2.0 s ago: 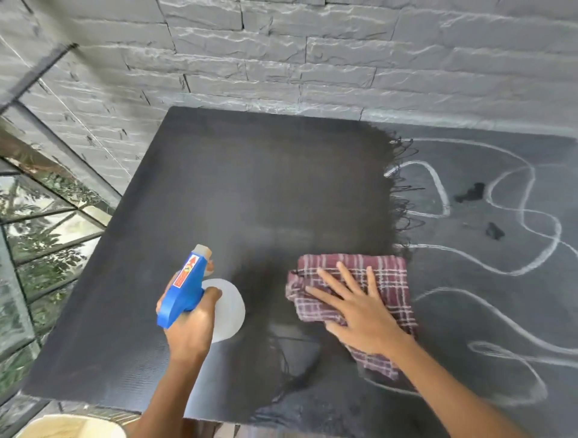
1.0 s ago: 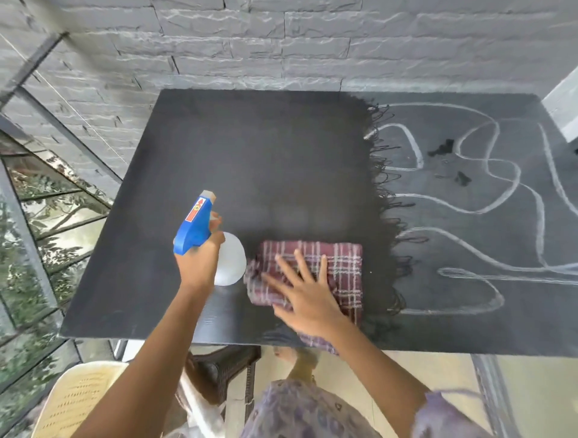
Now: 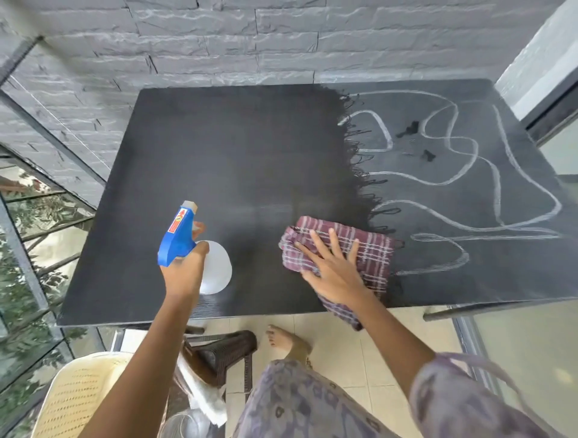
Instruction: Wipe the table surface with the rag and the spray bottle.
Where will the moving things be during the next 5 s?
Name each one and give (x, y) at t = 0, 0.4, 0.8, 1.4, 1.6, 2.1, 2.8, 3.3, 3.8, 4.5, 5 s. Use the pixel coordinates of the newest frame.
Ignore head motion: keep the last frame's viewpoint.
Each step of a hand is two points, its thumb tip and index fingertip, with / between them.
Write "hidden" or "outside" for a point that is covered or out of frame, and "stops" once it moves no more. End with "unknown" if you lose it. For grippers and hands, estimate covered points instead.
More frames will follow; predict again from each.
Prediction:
white spray bottle with blue trigger head: (190, 248) (190, 247) (192, 248) (315, 270) (325, 270) (333, 220) (337, 146) (319, 98) (305, 96) stops
maroon plaid rag: (339, 262) (347, 290) (331, 283) (480, 313) (514, 322) (524, 246) (491, 143) (393, 128) (372, 123) (387, 102) (385, 130)
left hand: (204, 245)/(199, 227) (202, 245)/(196, 230) (206, 248)/(192, 228) (335, 254)/(345, 258) (347, 253)/(347, 257) (350, 200)/(350, 198) (348, 124)/(344, 123) (323, 93)/(326, 82) (310, 90)/(309, 78) stops
right hand: (302, 267)/(298, 240) (315, 303)/(302, 278) (305, 304)/(292, 273) (480, 309)/(483, 274) (519, 315)/(527, 277) (525, 240)/(542, 201) (489, 142)/(494, 99) (377, 128)/(395, 87) (344, 121)/(344, 105) (361, 92)/(368, 80) (356, 138)/(351, 116)

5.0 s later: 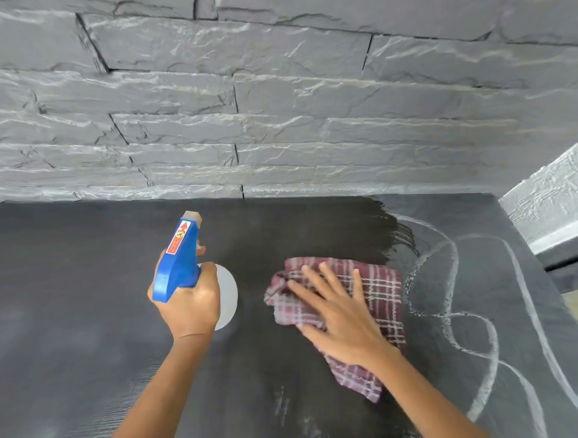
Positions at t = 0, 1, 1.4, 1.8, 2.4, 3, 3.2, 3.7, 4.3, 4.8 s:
white spray bottle with blue trigger head: (191, 275) (190, 276) (188, 274) (191, 274) outside outside outside outside outside outside
maroon plaid rag: (343, 312) (352, 237) (383, 310) (316, 280) (345, 392) outside outside outside outside outside
left hand: (202, 262)/(199, 246) (201, 262)/(198, 248) (202, 261)/(198, 247) (202, 260)/(201, 246) outside outside outside outside outside outside
right hand: (296, 320)/(289, 279) (308, 225)/(317, 201) (336, 304)/(331, 269) (267, 287)/(266, 254) (283, 408)/(277, 356) outside/(295, 395) outside outside outside outside

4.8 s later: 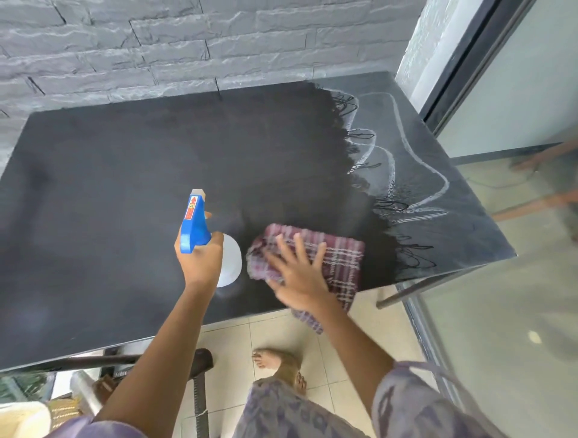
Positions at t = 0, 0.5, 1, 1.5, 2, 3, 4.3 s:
white spray bottle with blue trigger head: (205, 238) (203, 240) (222, 243) (337, 245) (341, 194) (329, 108) (299, 80)
maroon plaid rag: (310, 268) (354, 253) (384, 301) (505, 279) (527, 196) (437, 118) (376, 111)
left hand: (213, 233)/(208, 215) (213, 234)/(207, 216) (233, 240)/(234, 220) (360, 233)/(361, 232) (357, 175)/(361, 173) (339, 90)/(339, 85) (303, 75)/(302, 62)
right hand: (266, 276)/(263, 248) (312, 242)/(314, 217) (372, 305)/(343, 278) (516, 288)/(509, 246) (535, 202)/(527, 163) (442, 127)/(428, 93) (345, 116)/(342, 101)

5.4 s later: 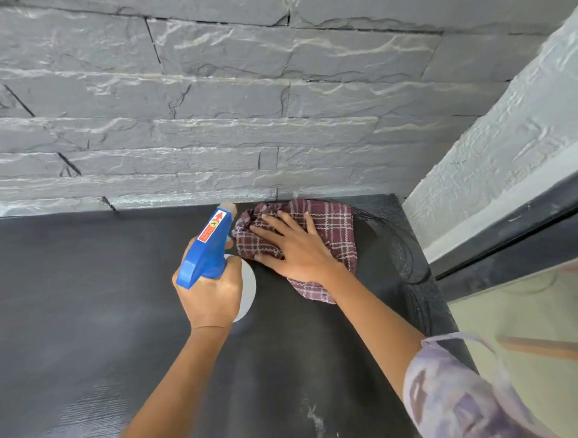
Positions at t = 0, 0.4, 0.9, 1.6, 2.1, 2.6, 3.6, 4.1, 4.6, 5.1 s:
white spray bottle with blue trigger head: (216, 266) (216, 267) (218, 267) (215, 267) (213, 263) (216, 264) outside outside outside outside
maroon plaid rag: (303, 244) (389, 237) (402, 238) (326, 236) (397, 307) (359, 293) outside outside outside outside
left hand: (229, 258)/(227, 244) (230, 257)/(225, 238) (232, 256)/(227, 238) (230, 255)/(227, 239) (228, 251)/(227, 238) (230, 253)/(231, 241) outside outside outside outside
right hand: (256, 253)/(252, 223) (344, 218)/(355, 197) (370, 210)/(386, 195) (284, 231)/(287, 204) (351, 308)/(343, 271) (310, 292)/(310, 257) (414, 436)/(420, 386) outside outside outside

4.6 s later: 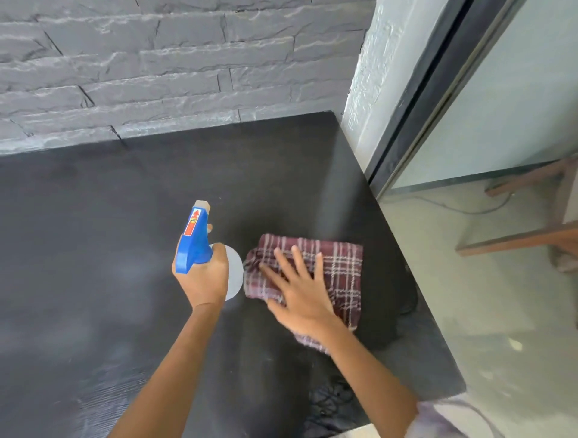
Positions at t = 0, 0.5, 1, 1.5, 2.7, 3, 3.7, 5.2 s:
white spray bottle with blue trigger head: (205, 253) (209, 330) (226, 356) (229, 349) (226, 355) (221, 333) (218, 183) (177, 218)
maroon plaid rag: (309, 283) (363, 305) (407, 313) (410, 380) (400, 394) (377, 340) (315, 218) (282, 221)
left hand: (213, 247)/(208, 229) (223, 317)/(217, 317) (240, 342)/(238, 327) (243, 340)/(236, 316) (243, 347)/(236, 322) (236, 322)/(232, 302) (231, 176)/(227, 164) (195, 210)/(187, 206)
right hand: (264, 296)/(263, 263) (312, 297)/(317, 267) (369, 296)/(379, 267) (363, 369)/(378, 333) (350, 397)/(355, 355) (326, 328)/(333, 293) (280, 223)/(279, 200) (249, 240)/(239, 219)

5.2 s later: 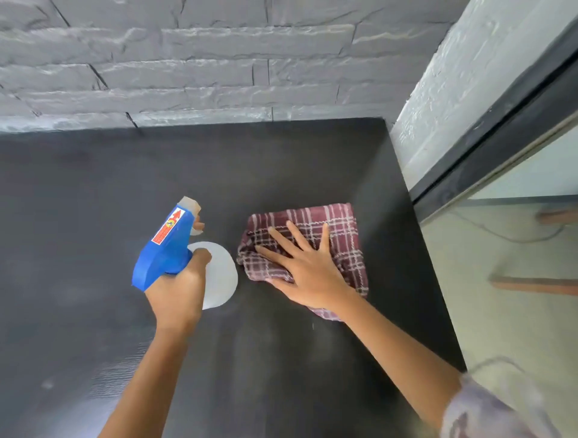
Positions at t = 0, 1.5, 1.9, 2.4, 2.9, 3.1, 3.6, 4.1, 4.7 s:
white spray bottle with blue trigger head: (181, 259) outside outside outside outside outside outside outside outside
maroon plaid rag: (307, 255) (314, 435) outside outside (77, 368) (141, 331) (80, 254) (56, 172) (10, 176)
left hand: (204, 250)/(195, 243) outside outside outside outside outside outside outside outside
right hand: (266, 274)/(257, 244) (250, 413)/(271, 369) outside outside (13, 416)/(18, 370) (99, 354)/(97, 312) (36, 285)/(31, 255) (1, 188)/(5, 164) outside

